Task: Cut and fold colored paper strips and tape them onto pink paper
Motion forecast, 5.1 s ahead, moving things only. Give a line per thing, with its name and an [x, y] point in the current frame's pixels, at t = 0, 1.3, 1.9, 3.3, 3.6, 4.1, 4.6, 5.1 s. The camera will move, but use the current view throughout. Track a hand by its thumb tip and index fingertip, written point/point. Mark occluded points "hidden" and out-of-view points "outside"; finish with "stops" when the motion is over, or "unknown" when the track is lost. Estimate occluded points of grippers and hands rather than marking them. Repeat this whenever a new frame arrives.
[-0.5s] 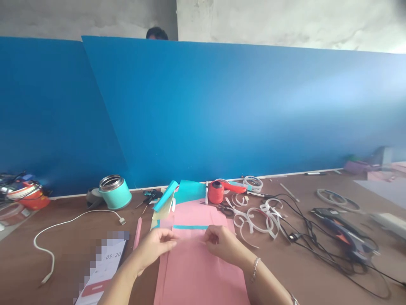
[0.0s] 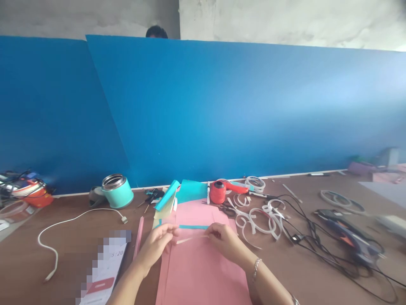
yellow paper strip: [192, 239] [194, 228] stops
right hand: [213, 237]/[206, 239] [218, 228]/[216, 224] [218, 231]/[215, 222] stops

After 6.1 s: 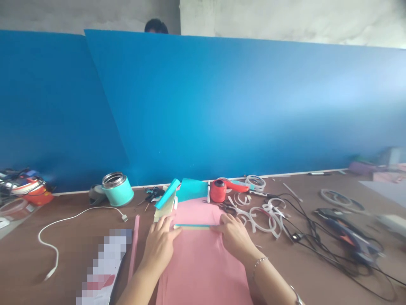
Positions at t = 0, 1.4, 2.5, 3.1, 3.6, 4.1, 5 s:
pink paper sheet with striped edges: [193, 269] [185, 262] hidden [190, 250] stops
yellow paper strip: [195, 229] [187, 216] hidden [178, 209] stops
black-handled scissors: [226, 208] [224, 212] [209, 216] [217, 217] [210, 226] stops
left hand: [166, 234]/[184, 229] [175, 221]/[175, 213] unknown
right hand: [223, 231]/[211, 229] [229, 215]/[222, 210] [212, 226]/[209, 209] [214, 220]/[211, 213] [206, 232]/[206, 224] stops

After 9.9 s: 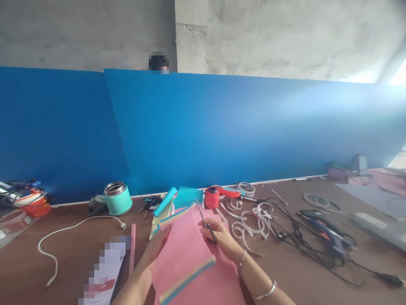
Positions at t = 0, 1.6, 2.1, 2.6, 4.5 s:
black-handled scissors: [206, 224] [206, 221] [206, 221] [216, 213] [203, 231]
right hand: [201, 230]/[201, 227] [200, 230]/[202, 229] [200, 230]/[202, 229] [212, 216]/[210, 215] [200, 239]/[199, 237]

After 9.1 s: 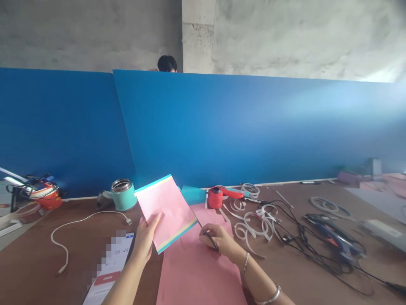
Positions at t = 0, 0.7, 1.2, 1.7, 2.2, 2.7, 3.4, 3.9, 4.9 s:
pink paper sheet with striped edges: [166, 212] [166, 212] [189, 274] [188, 221] [171, 221] [171, 215] [170, 207] stops
yellow paper strip: [154, 186] [154, 187] [213, 250] [212, 232] [179, 237] [179, 233] [179, 227] stops
black-handled scissors: [206, 232] [207, 231] [215, 216] [226, 214] [209, 230] [206, 231] stops
left hand: [161, 214]/[161, 210] [162, 213]/[161, 210] [180, 270]/[181, 273] [193, 254]/[195, 231] [170, 228]/[166, 220] unknown
right hand: [202, 240]/[202, 239] [203, 237]/[203, 237] [213, 221]/[209, 218] [214, 218]/[217, 215] [205, 234]/[210, 239] [201, 238]/[201, 238] [200, 238]/[201, 239] [200, 238]/[201, 240] [202, 237]/[202, 231]

